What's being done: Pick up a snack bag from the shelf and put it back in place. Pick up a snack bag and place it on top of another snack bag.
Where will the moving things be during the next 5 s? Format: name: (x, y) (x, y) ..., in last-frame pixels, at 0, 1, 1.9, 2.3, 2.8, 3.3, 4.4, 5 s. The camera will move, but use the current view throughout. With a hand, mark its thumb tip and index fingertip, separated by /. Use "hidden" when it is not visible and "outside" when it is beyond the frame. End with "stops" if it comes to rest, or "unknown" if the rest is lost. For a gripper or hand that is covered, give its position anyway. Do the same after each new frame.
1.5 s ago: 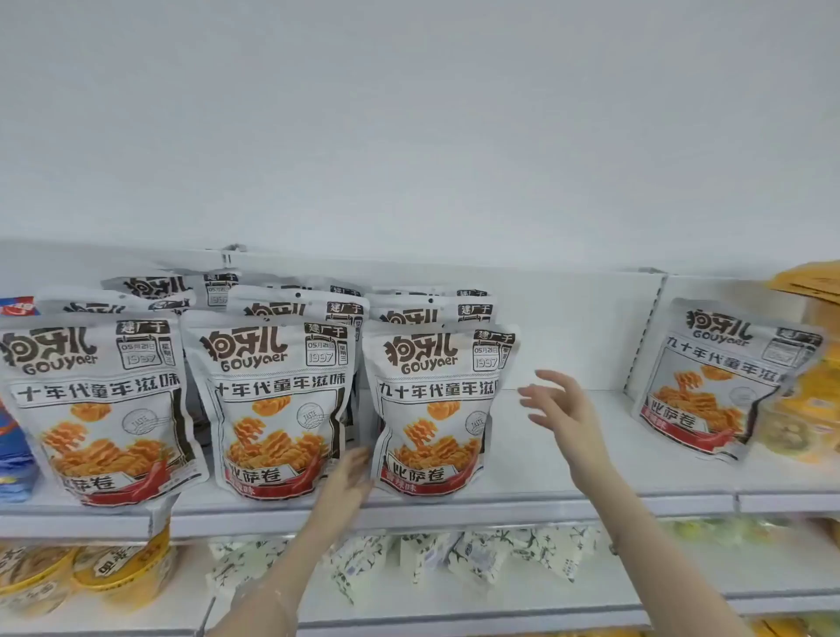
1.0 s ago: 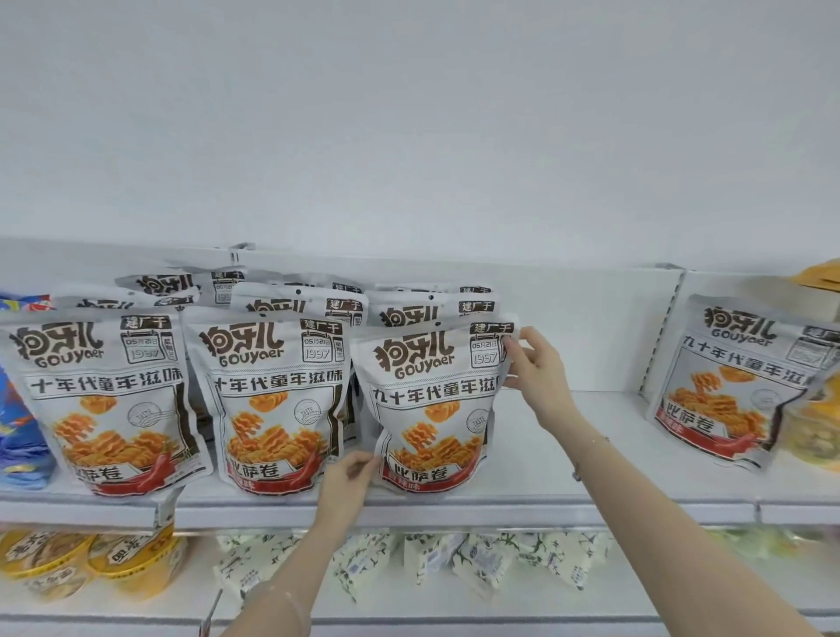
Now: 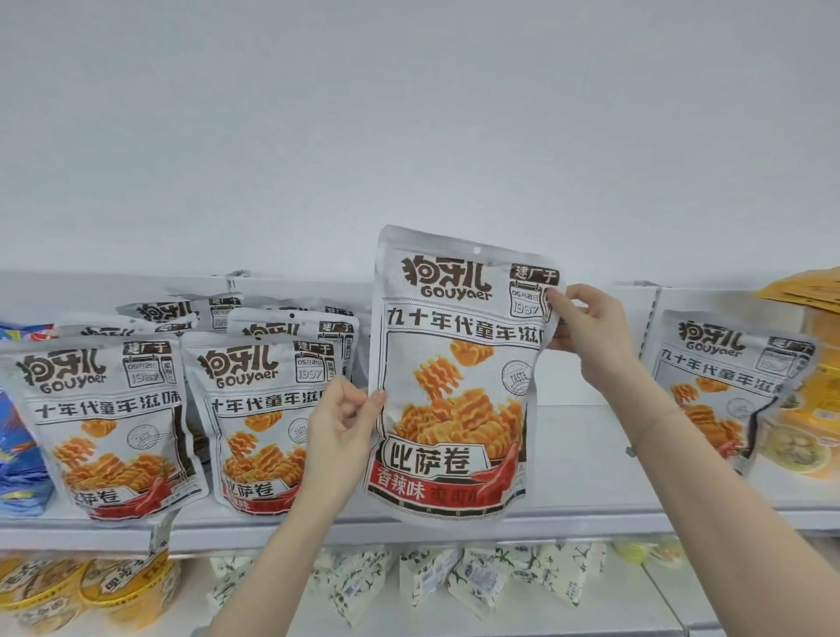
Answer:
white Gouyaer snack bag: (458, 374) (423, 403) (415, 425) stops
white Gouyaer snack bag: (417, 325) (417, 325) (417, 325) (417, 316) (440, 170) (440, 267) (452, 230) (438, 255)
left hand: (380, 391)/(366, 411) (411, 407)/(376, 378) (389, 409)/(342, 389) (359, 347)/(325, 328) (376, 205)/(376, 197) (362, 236)/(376, 263) (389, 194)/(384, 210) (418, 244)/(377, 226)
right hand: (550, 292)/(555, 306) (497, 341)/(494, 354) (484, 321)/(490, 316) (459, 303)/(461, 305) (538, 90)/(539, 84) (514, 219)/(502, 238) (526, 173)/(514, 183) (469, 237)/(490, 215)

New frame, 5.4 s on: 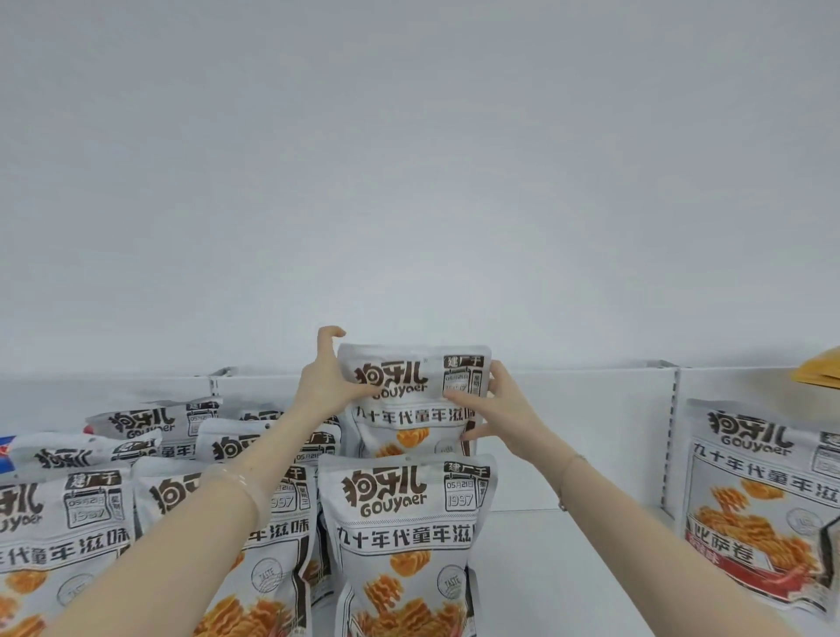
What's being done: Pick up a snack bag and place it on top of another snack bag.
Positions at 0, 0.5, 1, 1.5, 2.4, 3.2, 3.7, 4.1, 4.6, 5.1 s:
white Gouyaer snack bag: (413, 405) (409, 436) (422, 437) (407, 439) stops
white Gouyaer snack bag: (422, 409) (422, 409) (422, 409) (415, 378) (354, 312) (337, 405) (336, 330) (373, 265) (387, 344) (402, 377)
left hand: (383, 390)/(347, 344) (376, 435)/(363, 414) (394, 430)/(379, 409) (377, 394)/(343, 359) (334, 348)/(312, 326) (295, 394)/(281, 417) (367, 357)/(306, 293) (397, 310)/(345, 261) (374, 327)/(338, 309) (366, 370)/(364, 354)
right hand: (446, 394)/(464, 373) (452, 429)/(465, 425) (466, 381)/(482, 384) (460, 342)/(462, 348) (475, 277)/(474, 291) (471, 366)/(455, 398) (456, 324)/(448, 322) (458, 205)/(485, 189) (456, 295)/(461, 310) (470, 370)/(471, 364)

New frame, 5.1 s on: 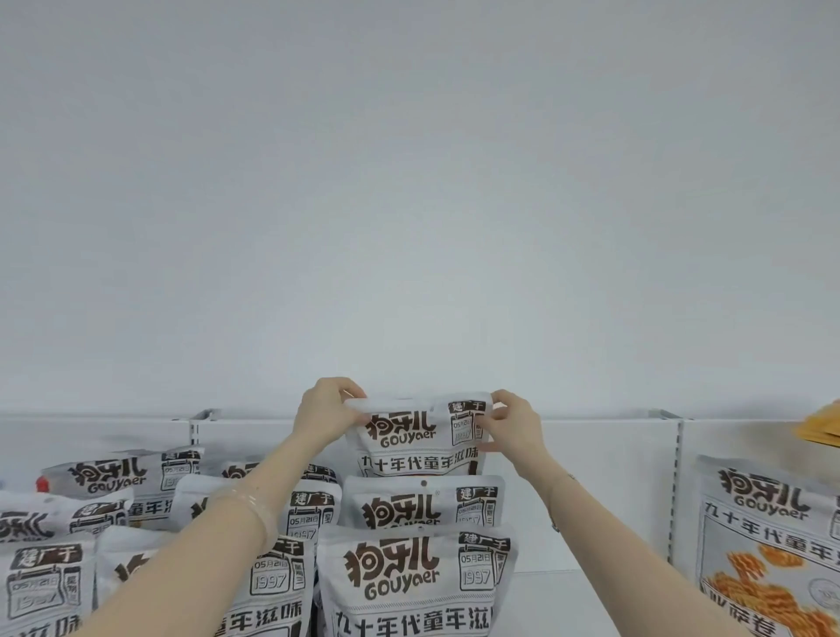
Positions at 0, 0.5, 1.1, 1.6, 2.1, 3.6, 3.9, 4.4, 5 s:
white Gouyaer snack bag: (420, 437) (421, 466) (311, 483) (100, 515) stops
white Gouyaer snack bag: (249, 591) (249, 591) (249, 591) (223, 596) (195, 609) outside outside outside outside
white Gouyaer snack bag: (230, 499) (230, 499) (230, 499) (230, 499) (230, 499) (230, 499) (230, 499) (230, 499) (250, 501)
left hand: (369, 420)/(367, 402) (366, 472)/(364, 455) (256, 426)/(255, 417) (44, 581)/(17, 504) (19, 624)/outside outside/(129, 613) outside outside (69, 548)/(72, 520)
right hand: (479, 422)/(481, 415) (473, 463)/(472, 470) (318, 477)/(329, 472) (215, 477)/(243, 500) (227, 440)/(267, 457) (288, 629)/outside (257, 636)/outside outside (286, 502)/(301, 494)

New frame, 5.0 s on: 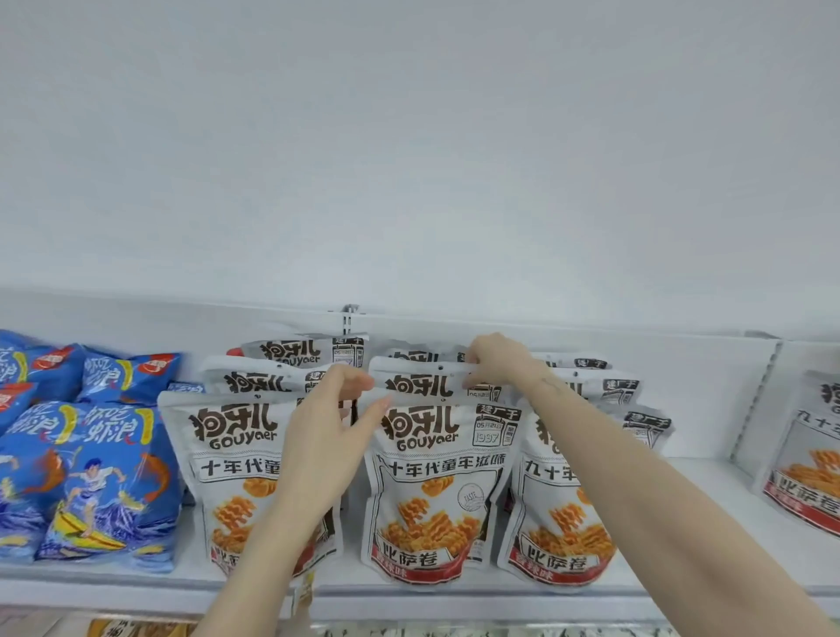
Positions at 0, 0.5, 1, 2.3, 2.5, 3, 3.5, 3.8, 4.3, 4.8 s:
white Gouyaer snack bag: (433, 380) (460, 256) (459, 271) (445, 347) (453, 320) (472, 229) (449, 320) (445, 351) (437, 383) (439, 380)
left hand: (387, 394)/(375, 376) (403, 331)/(346, 289) (426, 318)/(411, 278) (372, 336)/(332, 363) (378, 308)/(343, 336) (422, 200)/(390, 187) (401, 282)/(380, 269) (401, 344)/(375, 327) (394, 376)/(384, 364) (407, 334)/(393, 319)
right hand: (463, 382)/(479, 377) (529, 183)/(542, 189) (540, 144)/(557, 121) (535, 335)/(509, 348) (552, 267)/(547, 242) (515, 191)/(543, 169) (484, 294)/(509, 276) (479, 344)/(506, 312) (489, 381)/(493, 369) (465, 339)/(475, 325)

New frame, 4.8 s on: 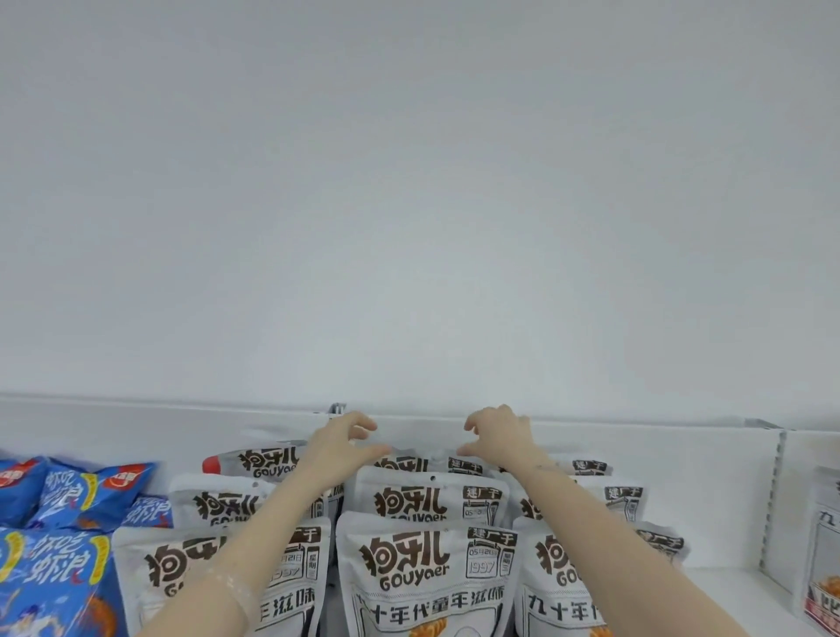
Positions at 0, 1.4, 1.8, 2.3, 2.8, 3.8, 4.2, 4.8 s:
white Gouyaer snack bag: (423, 462) (436, 403) (438, 431) (440, 439) (443, 348) (429, 407) (423, 436) (426, 463)
left hand: (392, 446)/(379, 427) (395, 446)/(387, 401) (369, 431)/(354, 450) (366, 432)/(339, 463) (435, 384)/(373, 330) (382, 364)/(376, 366) (375, 410)/(371, 416) (384, 452)/(376, 449)
right hand: (456, 444)/(466, 426) (522, 326)/(510, 341) (522, 376)/(514, 415) (531, 383)/(532, 418) (517, 311)/(531, 294) (481, 361)/(490, 380) (469, 415)/(478, 429) (475, 461)/(479, 469)

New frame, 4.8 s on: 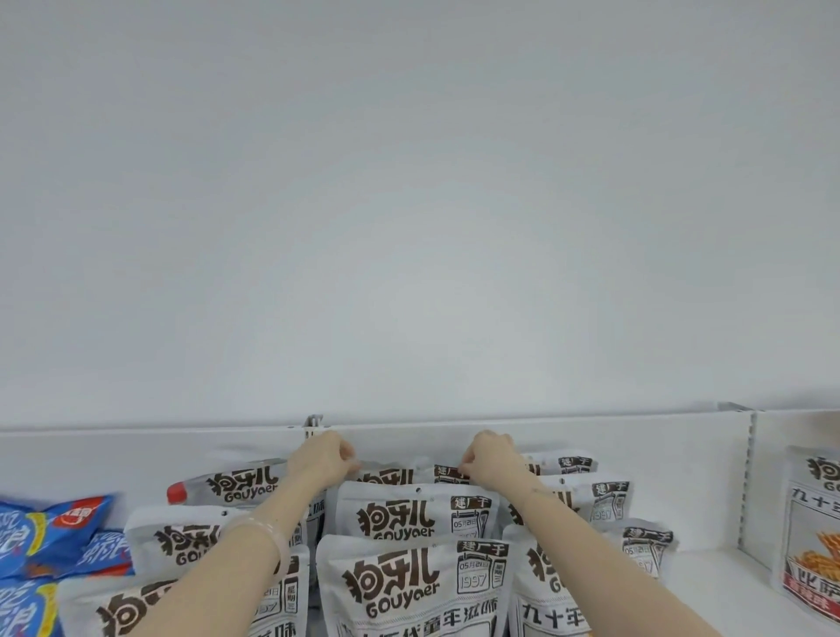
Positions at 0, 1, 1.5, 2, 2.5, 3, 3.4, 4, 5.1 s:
white Gouyaer snack bag: (409, 473) (128, 585) stops
white Gouyaer snack bag: (171, 604) outside outside outside outside (168, 619) outside outside outside
white Gouyaer snack bag: (184, 536) (184, 536) (184, 536) (184, 536) (184, 536) (184, 536) (184, 536) (184, 536) (172, 472)
left hand: (365, 462)/(356, 460) outside/(40, 606) outside outside outside (57, 615)/(81, 622) outside outside (117, 480)/(106, 448)
right hand: (460, 464)/(464, 473) (162, 556)/(205, 548) (191, 531)/(209, 531) (217, 635)/(203, 636) (255, 598)/outside (259, 561)/(251, 588) (271, 593)/outside outside (248, 390)/(264, 378)

